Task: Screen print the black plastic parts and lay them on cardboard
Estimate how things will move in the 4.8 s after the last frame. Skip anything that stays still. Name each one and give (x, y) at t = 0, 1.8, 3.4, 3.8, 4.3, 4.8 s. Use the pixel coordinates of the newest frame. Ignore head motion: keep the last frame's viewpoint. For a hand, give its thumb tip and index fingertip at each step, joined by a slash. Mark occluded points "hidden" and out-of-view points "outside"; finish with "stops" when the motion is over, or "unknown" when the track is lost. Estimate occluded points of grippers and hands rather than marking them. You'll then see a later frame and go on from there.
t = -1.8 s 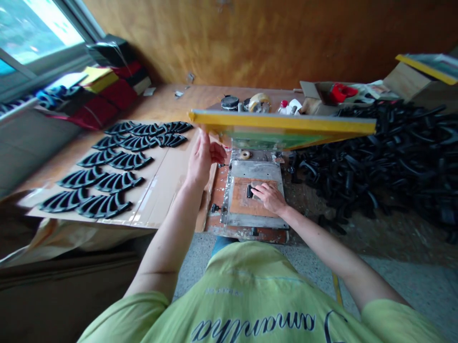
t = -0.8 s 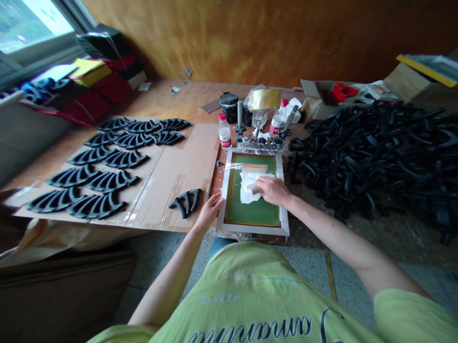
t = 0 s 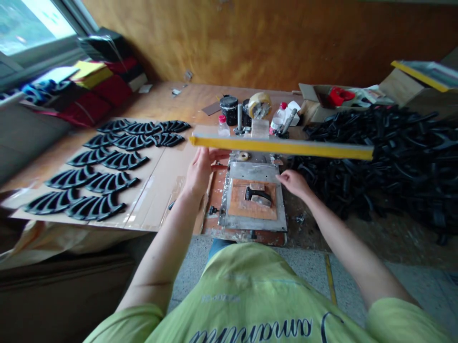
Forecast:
yellow-edged screen printing frame: (272, 148) (258, 190) (271, 159) (282, 130) stops
black plastic handle: hidden hidden (255, 195) (250, 189) (155, 227) (160, 218)
left hand: (204, 139)/(220, 141) (215, 180)/(222, 180) (204, 145)/(219, 151) (248, 193)/(252, 199) (169, 216)/(180, 223) (175, 214)/(171, 218)
right hand: (277, 175)/(281, 177) (288, 173)/(282, 171) unknown

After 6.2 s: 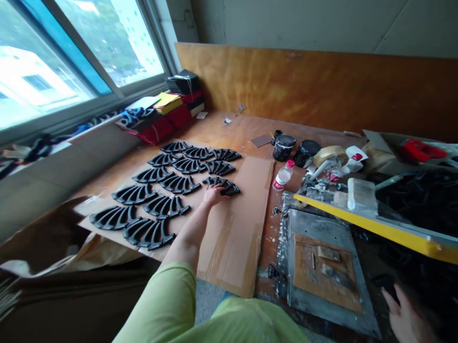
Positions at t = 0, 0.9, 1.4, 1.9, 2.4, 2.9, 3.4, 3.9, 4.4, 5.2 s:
yellow-edged screen printing frame: (386, 212) (386, 212) (355, 270) (323, 260) (328, 265) (384, 291) (435, 233) (435, 233) (435, 233) (361, 282)
small squeegee: (361, 197) (361, 197) (361, 197) (344, 264) (354, 299) (373, 239) stops
black plastic handle: (388, 285) (346, 276) hidden hidden hidden hidden (363, 282) (355, 298) (340, 326) (340, 326)
left hand: (227, 197)/(225, 189) (286, 206)/(282, 201) (320, 249)/(311, 244) (295, 261)/(283, 242) (297, 262)/(285, 245) (313, 246)/(310, 243) (348, 260)/(337, 262) unknown
right hand: (384, 294)/(384, 282) (333, 269)/(320, 257) unknown

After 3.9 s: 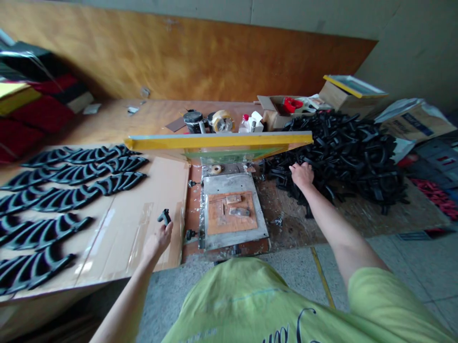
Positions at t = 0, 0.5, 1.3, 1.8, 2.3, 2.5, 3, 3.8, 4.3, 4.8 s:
yellow-edged screen printing frame: (223, 148) (223, 148) (232, 205) (231, 204) (232, 205) (232, 205) (239, 141) (243, 143) (243, 143) (236, 198)
small squeegee: (224, 171) (224, 171) (224, 171) (226, 204) (231, 217) (224, 190) hidden hidden hidden (227, 167)
black plastic handle: (198, 213) (148, 232) stops
black plastic handle: hidden (240, 200) hidden hidden hidden hidden (230, 208) (187, 222) (132, 240) (132, 240)
right hand: (289, 167)/(292, 170) (247, 201)/(243, 195) (259, 189)/(254, 182) (234, 205)/(230, 206) (237, 215)/(228, 215) (227, 197)/(219, 186) (244, 198)/(249, 197) (295, 179)/(294, 174) (242, 207)/(231, 204) (260, 178)/(257, 176)

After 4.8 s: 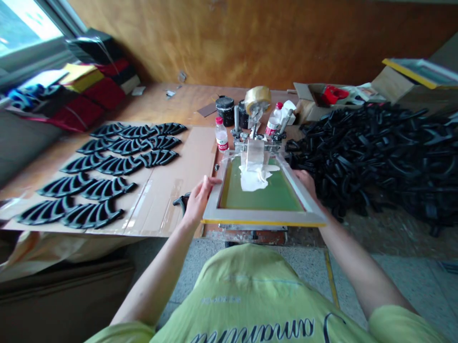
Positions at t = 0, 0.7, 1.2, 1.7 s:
yellow-edged screen printing frame: (259, 187) (253, 194) (254, 194) (271, 149)
small squeegee: (255, 154) (256, 198) (252, 184) (258, 131)
left hand: (211, 178)/(220, 181) (225, 201)/(224, 196) (225, 200)/(222, 194) (203, 141)/(221, 146)
right hand: (289, 169)/(285, 168) (260, 199)/(256, 202) (251, 190)/(247, 183) (270, 180)/(275, 178)

